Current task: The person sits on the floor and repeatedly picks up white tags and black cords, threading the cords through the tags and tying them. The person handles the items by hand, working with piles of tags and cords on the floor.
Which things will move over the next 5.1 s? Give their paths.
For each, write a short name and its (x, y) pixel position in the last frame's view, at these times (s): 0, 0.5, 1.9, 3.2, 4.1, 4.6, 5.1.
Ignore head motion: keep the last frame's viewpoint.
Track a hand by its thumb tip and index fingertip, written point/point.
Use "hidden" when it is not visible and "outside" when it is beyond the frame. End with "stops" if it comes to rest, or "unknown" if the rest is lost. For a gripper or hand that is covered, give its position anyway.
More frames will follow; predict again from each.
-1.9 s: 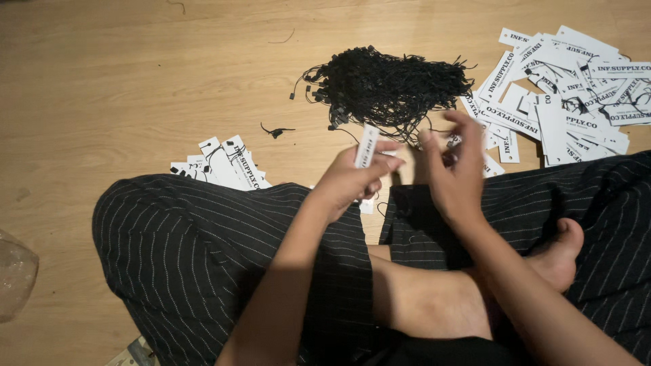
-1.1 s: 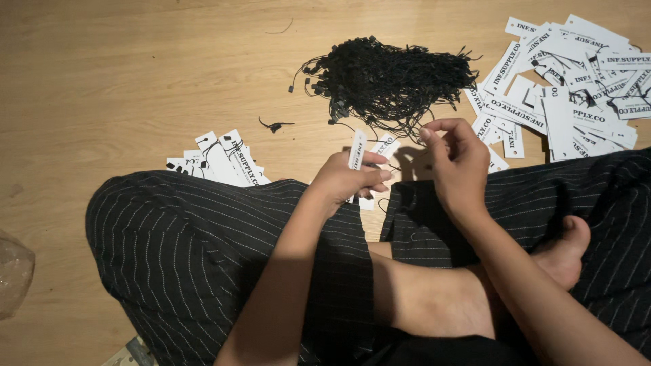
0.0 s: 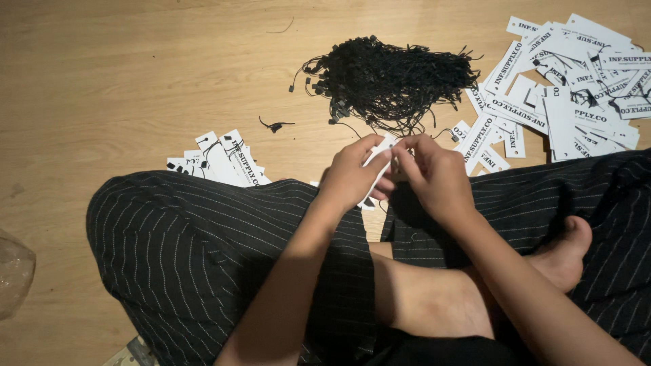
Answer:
white printed tag: (376, 163) (381, 158) (387, 157) (371, 150) (383, 151) (373, 163) (310, 132)
black cord with clasp: (393, 150) (394, 151) (400, 152) (384, 147) (401, 151) (387, 154) (334, 114)
left hand: (389, 154)/(395, 150) (388, 156)/(396, 147) (390, 159)/(404, 133) (373, 154)/(364, 155) (389, 155)/(390, 141) (393, 163)/(386, 154) (333, 128)/(322, 124)
right hand: (396, 154)/(398, 151) (403, 153)/(403, 150) (396, 139)/(394, 153) (384, 163)/(384, 165) (402, 153)/(401, 150) (389, 157)/(390, 155) (404, 142)/(415, 123)

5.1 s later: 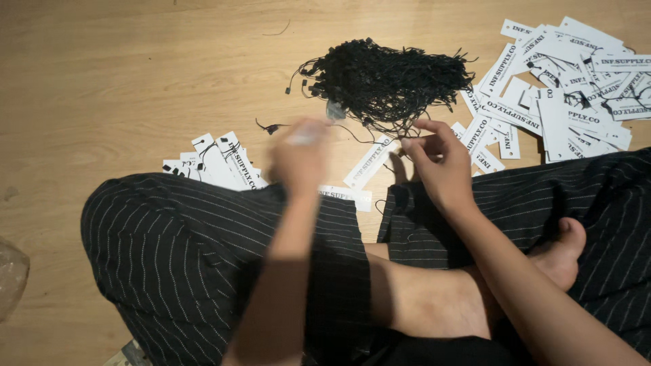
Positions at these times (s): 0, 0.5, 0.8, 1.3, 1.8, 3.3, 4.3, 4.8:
white printed tag: (308, 133) (228, 148) (233, 140) (248, 146) stops
white printed tag: (369, 162) (369, 162) (369, 162) (369, 159) (369, 157) (330, 140) (376, 153) (384, 132)
black cord with clasp: (332, 115) (223, 144) (223, 140) (231, 135) stops
black cord with clasp: hidden hidden (395, 169) (393, 148) (409, 152) (393, 144) (391, 152) (397, 149)
left hand: (331, 129)/(320, 125) (211, 173)/(228, 159) (243, 144)/(211, 163) (392, 175)/(390, 176) (376, 166)/(353, 146) (343, 106)/(354, 124) (388, 157)/(379, 158) (390, 145)/(393, 146)
right hand: (402, 143)/(413, 124) (395, 162)/(403, 136) (400, 160)/(403, 157) (397, 149)/(400, 144) (473, 119)/(490, 113) (419, 139)/(414, 135) (399, 153)/(395, 143) (398, 150)/(402, 146)

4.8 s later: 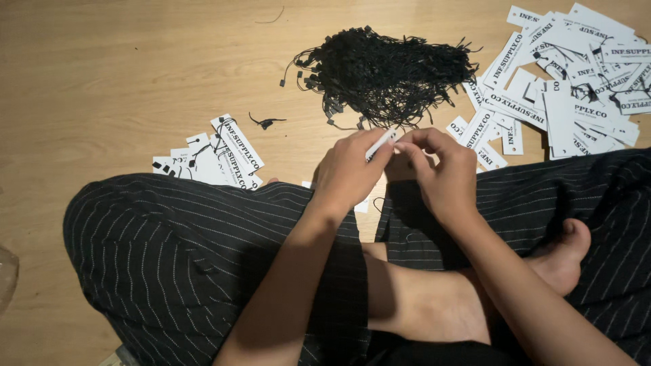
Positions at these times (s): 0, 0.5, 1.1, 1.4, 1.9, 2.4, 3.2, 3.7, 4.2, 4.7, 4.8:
white printed tag: (381, 144) (385, 148) (351, 124) (401, 152) (386, 153) (392, 151) (363, 127) (390, 140) (397, 164) (375, 167) (373, 165)
black cord with clasp: (395, 145) (400, 146) (366, 163) (415, 145) (400, 156) (411, 141) (376, 127) (405, 139) (404, 160) (389, 165) (387, 165)
left hand: (388, 142)/(391, 143) (389, 150)/(397, 141) (344, 112)/(339, 101) (393, 153)/(384, 134) (391, 156)/(398, 144) (387, 152)/(402, 134) (366, 128)/(362, 116) (393, 149)/(389, 128) (399, 156)/(400, 155) (395, 170)/(396, 155) (393, 174)/(392, 157)
right hand: (395, 147)/(400, 142) (404, 145)/(406, 143) (377, 161)/(375, 157) (415, 128)/(410, 128) (406, 151)/(409, 151) (411, 141)/(412, 141) (389, 158)/(394, 151) (410, 140)/(410, 142) (409, 151)/(405, 145) (393, 167)/(394, 163) (392, 166)/(391, 160)

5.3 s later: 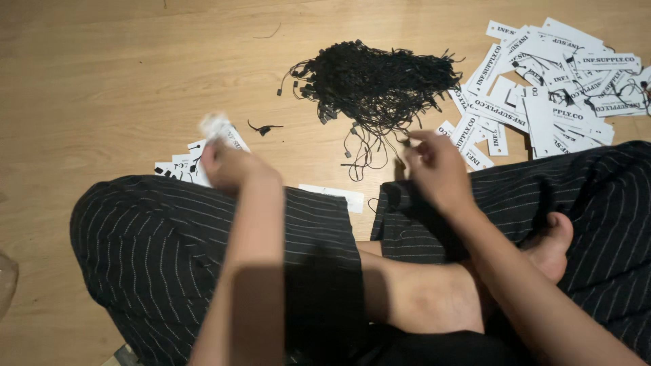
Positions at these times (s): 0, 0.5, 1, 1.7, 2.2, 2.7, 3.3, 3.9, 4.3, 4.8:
white printed tag: (215, 128) (210, 147) (225, 159) stops
white printed tag: (463, 134) (463, 134) (463, 134) (463, 134) (463, 134) (465, 136) (486, 108) (397, 131) (391, 154) (385, 156)
black cord with clasp: (214, 130) (208, 146) (211, 153) stops
black cord with clasp: hidden (362, 170) (388, 150) (370, 156) (389, 150) (392, 156) (391, 156) (395, 155) (390, 137) (388, 140)
left hand: (219, 136)/(214, 136) (220, 133)/(194, 151) (390, 148)/(383, 160) (365, 117)/(367, 146) (368, 118)/(358, 101) (387, 140)/(391, 145) (381, 136)/(389, 139) (394, 145)/(394, 155) (388, 142)/(390, 152) (385, 140)/(384, 151)
right hand: (405, 154)/(407, 136) (377, 175)/(374, 170) (397, 137)/(398, 137) (419, 121)/(413, 138) (400, 135)/(406, 147) (438, 149)/(490, 127) (480, 126)/(486, 119) (410, 130)/(404, 132) (398, 140)/(396, 131) (400, 133)/(386, 133)

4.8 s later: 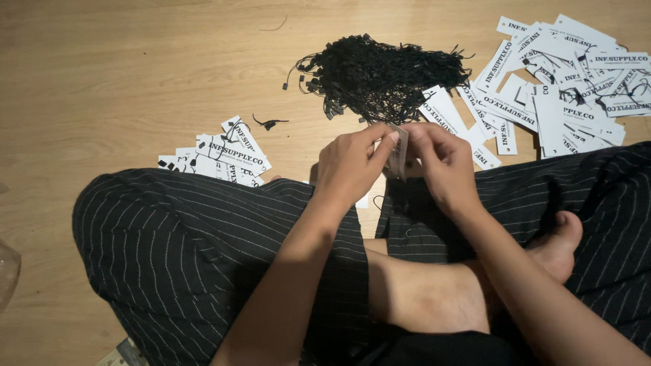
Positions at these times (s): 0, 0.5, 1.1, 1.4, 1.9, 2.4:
white printed tag: (398, 151) (406, 159) (398, 112) (375, 148) (399, 102) (400, 140)
black cord with clasp: (395, 136) (399, 136) (366, 139) (381, 157) (369, 137) (386, 145)
left hand: (392, 136)/(391, 147) (403, 143)/(395, 138) (355, 104)/(359, 119) (361, 122)/(361, 139) (355, 100)/(362, 109) (372, 118)/(378, 124)
right hand: (408, 129)/(393, 129) (412, 138)/(404, 138) (391, 148)/(405, 158) (408, 148)/(409, 152) (378, 154)/(374, 148) (412, 129)/(410, 127)

